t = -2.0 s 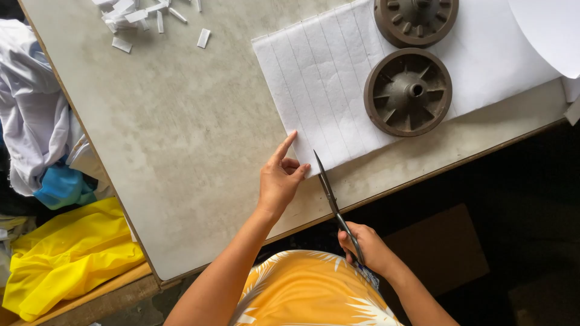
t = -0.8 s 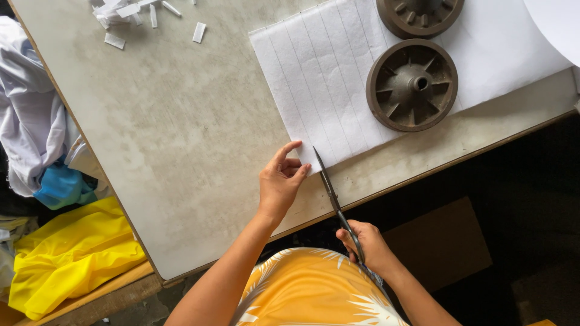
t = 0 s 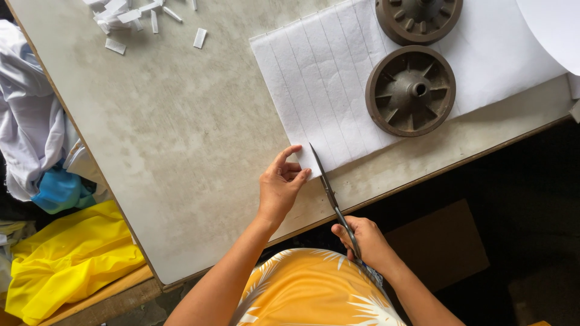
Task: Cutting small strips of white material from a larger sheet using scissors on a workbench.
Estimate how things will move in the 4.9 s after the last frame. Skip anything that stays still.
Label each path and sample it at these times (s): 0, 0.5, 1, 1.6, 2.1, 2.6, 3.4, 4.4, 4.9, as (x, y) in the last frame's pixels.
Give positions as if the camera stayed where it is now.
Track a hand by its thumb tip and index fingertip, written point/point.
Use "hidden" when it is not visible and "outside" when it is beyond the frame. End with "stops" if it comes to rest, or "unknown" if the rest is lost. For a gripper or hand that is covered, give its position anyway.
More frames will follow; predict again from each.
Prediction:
large black tailor scissors: (335, 206) (335, 204) (333, 198) (329, 189) (327, 183) (326, 176) (323, 166) (313, 144) (312, 141)
left hand: (309, 171)/(301, 150) (300, 152)/(295, 139) (298, 152)/(297, 140) (299, 146)/(295, 133) (289, 127)/(289, 117) (289, 129)/(289, 118) (279, 102)/(279, 90) (279, 101)/(279, 89) (274, 80)/(269, 67)
right hand: (332, 224)/(346, 240) (330, 224)/(346, 239) (326, 216)/(345, 233) (323, 205)/(341, 223) (322, 201)/(339, 219) (317, 190)/(335, 208) (313, 177)/(332, 196) (305, 158)/(322, 179) (304, 153)/(316, 176)

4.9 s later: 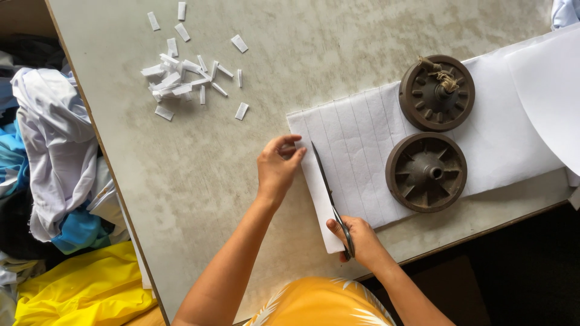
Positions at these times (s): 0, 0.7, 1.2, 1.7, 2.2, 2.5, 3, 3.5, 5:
large black tailor scissors: (333, 206) (327, 182) (325, 172) (325, 167) (266, 172) (251, 153) (260, 141) (237, 113) (271, 263)
long white fabric strip: (314, 184) (316, 186) (317, 184) (289, 190) (155, 222) (143, 197) (161, 176) (173, 202) (147, 194)
left hand: (304, 151)/(301, 138) (300, 149)/(299, 135) (300, 149)/(300, 135) (280, 154)/(279, 127) (156, 181)/(187, 151) (143, 160)/(173, 130) (162, 143)/(189, 116) (178, 169)/(192, 142) (153, 304)/(165, 290)
right hand: (326, 218)/(336, 240) (321, 196)/(334, 218) (318, 183)/(333, 205) (323, 187)/(335, 207) (285, 208)/(308, 200) (264, 183)/(292, 180) (268, 166)/(292, 167) (237, 154)/(247, 152) (302, 319)/(328, 275)

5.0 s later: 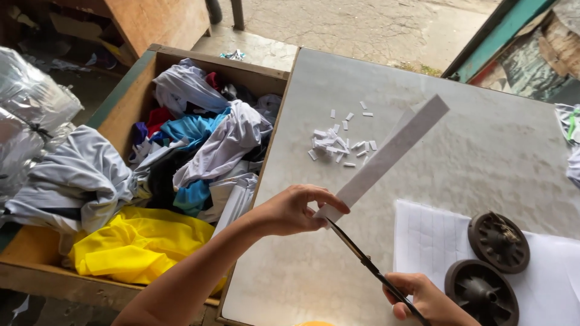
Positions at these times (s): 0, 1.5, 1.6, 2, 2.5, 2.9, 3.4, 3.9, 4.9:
large black tailor scissors: (370, 264) hidden (363, 290) outside outside outside outside stops
long white fabric strip: (384, 159) (226, 229) (226, 229) hidden hidden hidden hidden hidden hidden
left hand: (327, 222)/(348, 213) (206, 237)/(208, 237) (231, 200)/(249, 196) (336, 145)/(342, 136) (380, 308)/(372, 302) (398, 306)/(388, 302) (397, 307)/(395, 304) stops

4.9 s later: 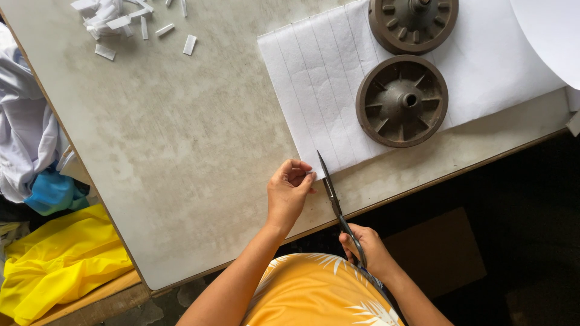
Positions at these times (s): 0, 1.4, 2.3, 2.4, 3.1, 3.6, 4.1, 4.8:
large black tailor scissors: (339, 213) (334, 197) (332, 189) (332, 187) (328, 175) (326, 169) (321, 156) (318, 147)
left hand: (314, 174)/(310, 173) (305, 161)/(305, 153) (300, 139)/(296, 133) (296, 137)/(297, 130) (297, 137)/(296, 129) (288, 115)/(289, 105) (289, 116)/(289, 105) (279, 87)/(279, 75)
right hand: (339, 233)/(344, 246) (330, 216)/(344, 234) (326, 205)/(342, 222) (326, 204)/(344, 223) (320, 190)/(329, 205) (318, 185)/(327, 201) (313, 169)/(330, 191) (311, 161)/(329, 184)

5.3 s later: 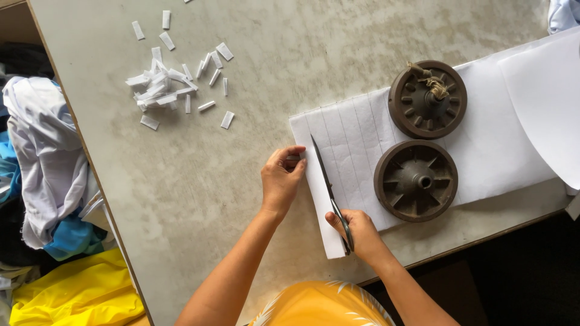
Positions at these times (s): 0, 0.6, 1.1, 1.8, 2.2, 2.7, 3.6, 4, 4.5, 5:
large black tailor scissors: (333, 199) (331, 194) (325, 172) (336, 203) (308, 230) (264, 175) (206, 108) (233, 60) (237, 69) (299, 147)
long white fabric strip: (316, 187) (318, 189) (318, 188) (220, 227) (168, 295) (130, 231) (149, 223) (196, 236) (201, 254) (89, 225)
left hand: (304, 162)/(303, 149) (298, 139)/(295, 123) (298, 139)/(297, 124) (237, 166)/(249, 156) (193, 230)/(219, 216) (151, 172)/(176, 157) (182, 169)/(178, 149) (165, 293)/(181, 288) outside (115, 290)/(119, 275)
right hand: (326, 211)/(341, 233) (323, 206)/(341, 230) (317, 184)/(335, 206) (358, 243)/(361, 241) (332, 277)/(343, 256) (276, 206)/(298, 203) (199, 158)/(212, 147) (248, 136)/(248, 122) (254, 140)/(257, 136) (323, 193)/(312, 193)

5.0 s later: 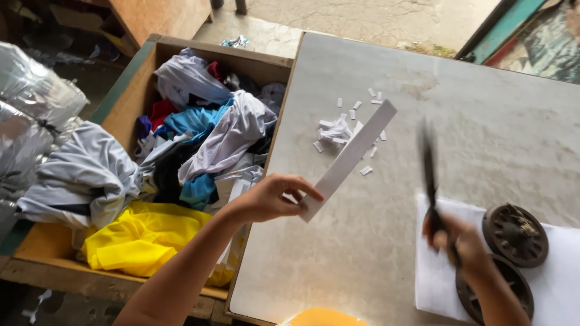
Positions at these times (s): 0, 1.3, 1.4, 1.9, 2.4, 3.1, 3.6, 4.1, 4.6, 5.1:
large black tailor scissors: (432, 199) (366, 263) (370, 270) (402, 298) outside outside outside outside outside outside
long white fabric strip: (349, 160) (277, 155) (243, 177) (233, 217) (233, 217) hidden hidden hidden hidden hidden
left hand: (304, 209)/(322, 199) (258, 203)/(266, 180) (227, 224)/(237, 202) (214, 227)/(230, 218) (352, 148)/(361, 141) (419, 299)/(405, 290) (410, 300)/(410, 295) (413, 301)/(413, 296) (415, 301)/(417, 293) (416, 301)/(417, 293)
right hand: (434, 238)/(426, 234) (382, 297)/(396, 291) (382, 304)/(400, 304) outside outside outside outside outside outside outside

